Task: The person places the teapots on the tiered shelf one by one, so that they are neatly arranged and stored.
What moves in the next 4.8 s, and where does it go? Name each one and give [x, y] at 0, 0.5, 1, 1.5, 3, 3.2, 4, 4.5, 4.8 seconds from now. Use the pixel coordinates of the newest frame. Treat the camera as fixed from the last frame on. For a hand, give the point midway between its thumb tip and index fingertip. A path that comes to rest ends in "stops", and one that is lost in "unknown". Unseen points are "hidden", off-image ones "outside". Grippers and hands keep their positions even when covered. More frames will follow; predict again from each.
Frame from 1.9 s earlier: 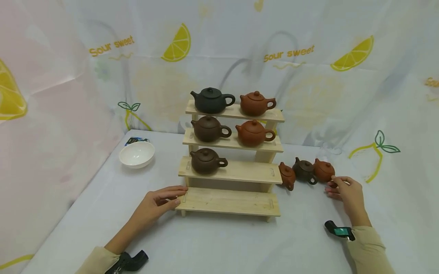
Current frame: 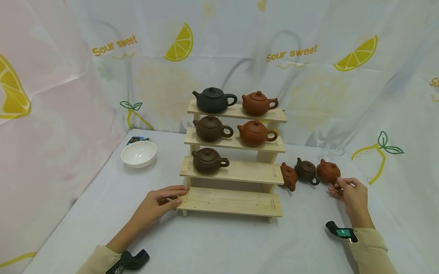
red-brown clay teapot: [329, 171] [331, 169] [336, 163] [327, 158] [273, 159] [264, 163] [251, 164] stops
right hand: [335, 180] [338, 178] [344, 171] [339, 165] [291, 163] [281, 164] [265, 164] [265, 164] [274, 161]

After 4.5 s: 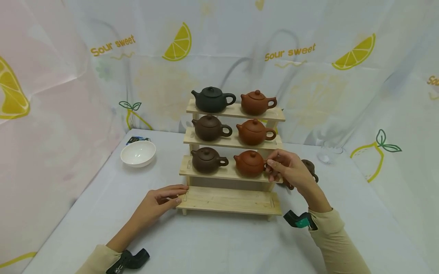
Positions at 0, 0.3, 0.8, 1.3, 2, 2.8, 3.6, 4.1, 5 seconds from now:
right hand: [263, 163] [272, 160] [301, 161] [316, 169] [311, 175] [316, 174] [315, 176] [316, 176] [324, 172]

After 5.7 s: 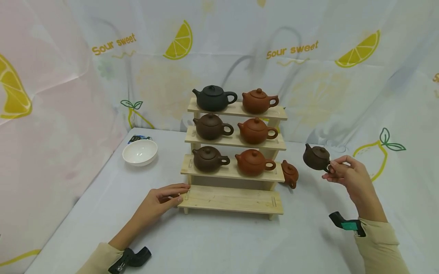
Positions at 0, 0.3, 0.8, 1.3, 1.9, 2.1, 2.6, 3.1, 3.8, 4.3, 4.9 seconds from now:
dark brown clay teapot: [316, 158] [316, 155] [313, 152] [306, 148] [296, 151] [289, 155] [264, 167] [242, 179] [219, 187] [212, 189] [207, 192]
right hand: [328, 164] [329, 161] [327, 158] [323, 155] [317, 157] [310, 160] [284, 171] [260, 182] [234, 189] [224, 191] [218, 193]

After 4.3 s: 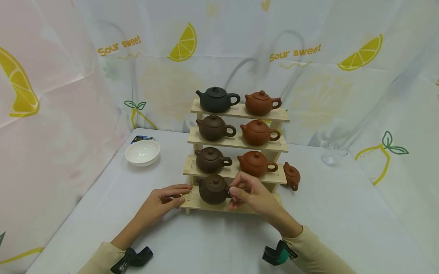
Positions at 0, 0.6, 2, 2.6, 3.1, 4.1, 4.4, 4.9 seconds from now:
right hand: [226, 192] [220, 194] [258, 193] [290, 188] [294, 185] [302, 183] [303, 183] [307, 182]

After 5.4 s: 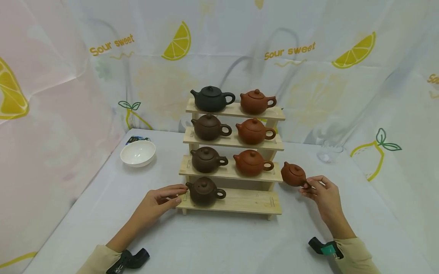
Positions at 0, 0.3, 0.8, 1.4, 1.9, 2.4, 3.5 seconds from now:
red-brown clay teapot: [294, 175] [294, 174] [298, 169] [306, 161] [299, 162] [281, 169] [250, 196]
right hand: [304, 179] [306, 178] [312, 174] [324, 166] [322, 166] [302, 173] [266, 198]

